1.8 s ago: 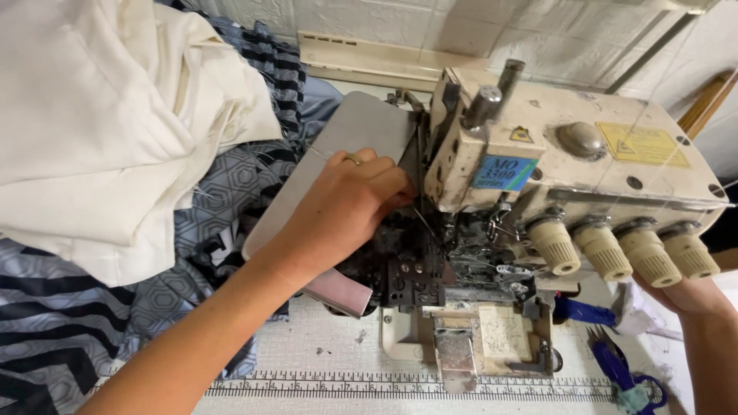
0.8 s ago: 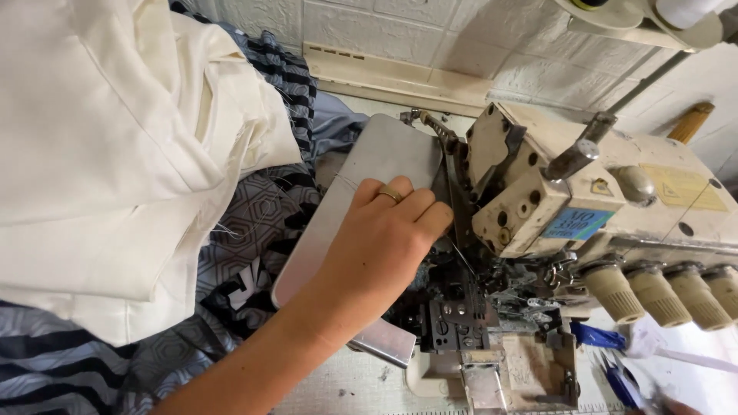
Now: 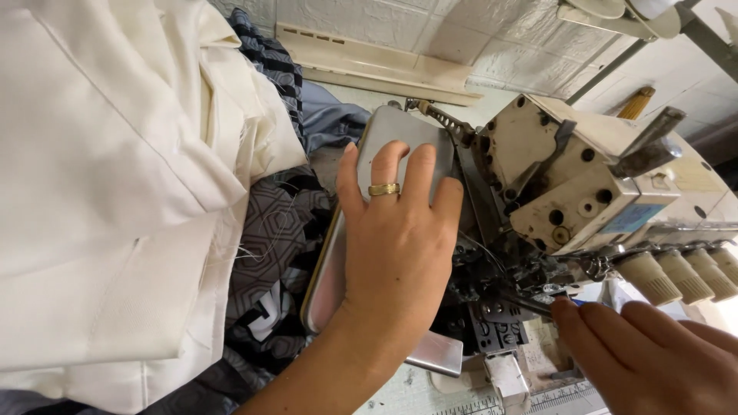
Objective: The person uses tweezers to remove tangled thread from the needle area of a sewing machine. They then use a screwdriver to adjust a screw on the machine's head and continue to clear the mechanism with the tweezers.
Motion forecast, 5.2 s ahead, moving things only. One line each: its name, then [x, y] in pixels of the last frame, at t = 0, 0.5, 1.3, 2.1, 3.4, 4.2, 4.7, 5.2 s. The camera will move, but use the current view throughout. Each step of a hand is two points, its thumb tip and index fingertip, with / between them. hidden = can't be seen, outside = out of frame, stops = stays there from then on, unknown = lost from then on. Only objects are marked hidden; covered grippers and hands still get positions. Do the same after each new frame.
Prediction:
metal tweezers: [529, 303] [524, 301] [516, 301] [527, 308] [590, 322] [548, 314] [540, 313] [545, 318]
white thread strand: [480, 246] [483, 248] [480, 249] [486, 254] [497, 265] hidden hidden hidden
left hand: [431, 194]/[443, 204] [431, 205]/[446, 211] [435, 215]/[452, 217] [442, 224]/[460, 221] [449, 252]/[468, 253] [447, 253]/[455, 259] stops
right hand: [556, 408]/[562, 309] [574, 360]/[556, 307] [560, 364]/[551, 307] [572, 383]/[560, 314] [627, 358]/[611, 337] [572, 360]/[554, 309] [573, 370]/[558, 318] [570, 348]/[556, 314]

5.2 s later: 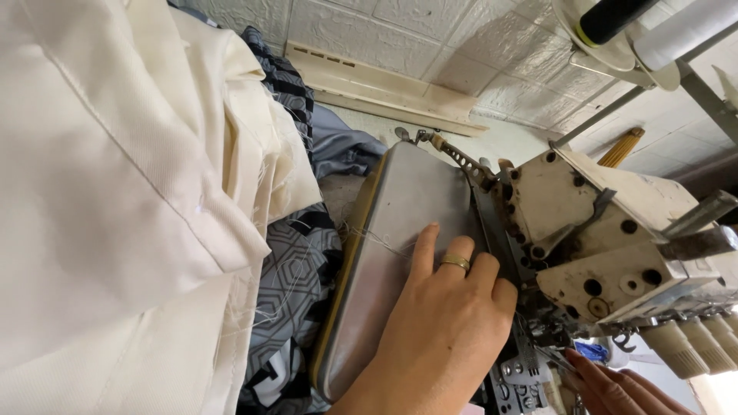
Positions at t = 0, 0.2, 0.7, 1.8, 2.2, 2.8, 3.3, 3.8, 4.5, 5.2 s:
metal tweezers: [557, 359] [559, 355] [553, 355] [549, 345] [564, 349] [603, 384] [562, 366] [555, 353] [572, 379] [580, 387]
white thread strand: hidden hidden hidden hidden hidden [529, 318] [528, 317] [524, 317] [533, 326] [482, 269]
left hand: [481, 303]/[488, 307] [478, 308]/[487, 303] [483, 299]/[486, 296] [473, 295]/[482, 302] [479, 296]/[485, 299] [481, 300]/[494, 306] [480, 301]/[495, 306] [475, 301]/[492, 306] [503, 308]/[512, 311] [392, 190]/[410, 209]
right hand: [584, 393]/[567, 355] [569, 397]/[566, 345] [559, 372]/[563, 342] [556, 356]/[559, 343] [579, 367]/[580, 340] outside/[628, 385] outside/[591, 382] [602, 405]/[583, 366] [615, 409]/[610, 398] outside

